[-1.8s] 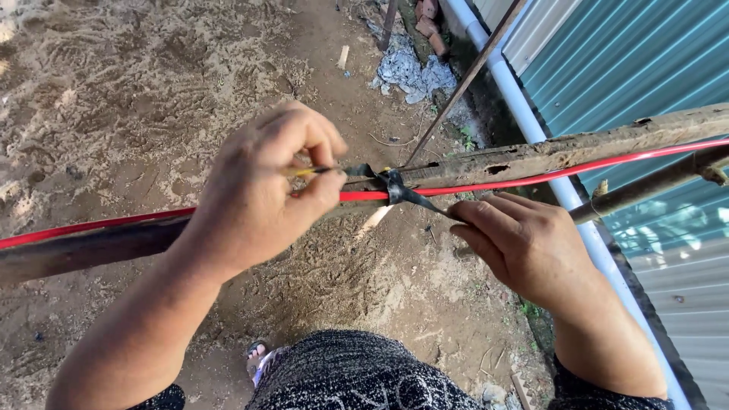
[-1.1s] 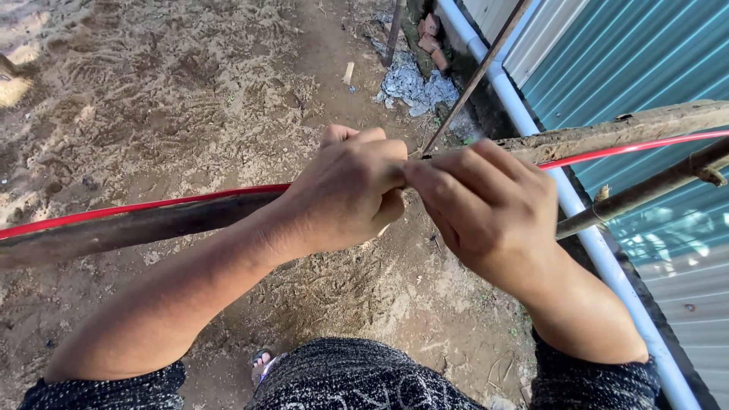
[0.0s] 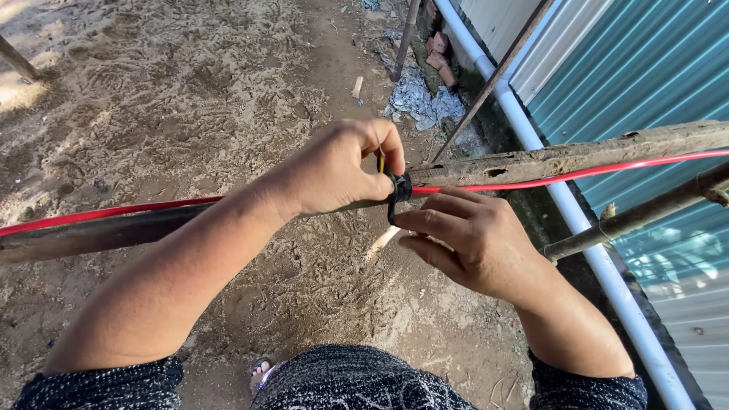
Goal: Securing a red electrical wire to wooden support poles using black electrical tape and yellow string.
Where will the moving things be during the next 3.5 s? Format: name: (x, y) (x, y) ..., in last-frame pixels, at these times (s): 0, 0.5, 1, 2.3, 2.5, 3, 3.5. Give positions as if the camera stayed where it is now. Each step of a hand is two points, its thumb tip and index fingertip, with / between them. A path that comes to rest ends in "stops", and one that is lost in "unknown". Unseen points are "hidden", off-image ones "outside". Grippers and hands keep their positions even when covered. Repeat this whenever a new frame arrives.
black tape strip: (399, 188) (411, 204) (433, 213) (391, 184) stops
left hand: (392, 189)/(395, 176) (417, 164)/(404, 167) (408, 162)/(404, 161) (392, 168)/(381, 184) (384, 184)/(369, 208) (383, 238)/(379, 229) (361, 212)/(310, 202)
right hand: (405, 239)/(397, 216) (418, 169)/(405, 154) (408, 182)/(410, 173) (408, 162)/(407, 166) (405, 164)/(400, 164) (418, 165)/(413, 159) (444, 322)/(435, 316)

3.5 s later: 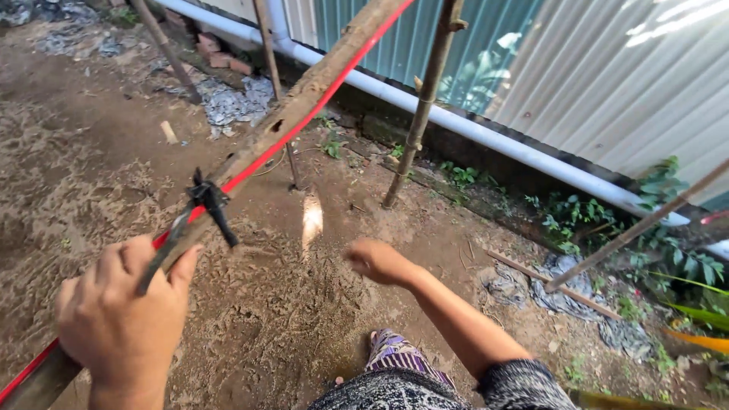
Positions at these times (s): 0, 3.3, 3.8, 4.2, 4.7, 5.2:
red electrical wire: (239, 179) hidden outside (335, 25) outside outside

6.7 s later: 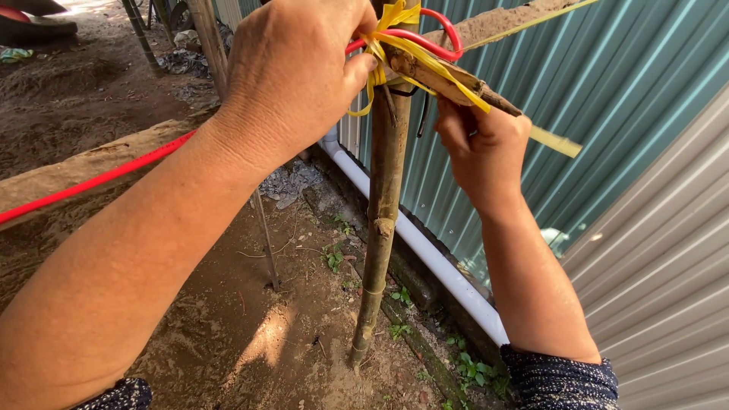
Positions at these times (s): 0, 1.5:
yellow plastic string: (394, 40) (465, 48)
red electrical wire: (160, 153) (446, 30)
left hand: (369, 55)/(366, 36) (428, 165)/(432, 173)
right hand: (449, 100)/(440, 105) (469, 12)/(458, 32)

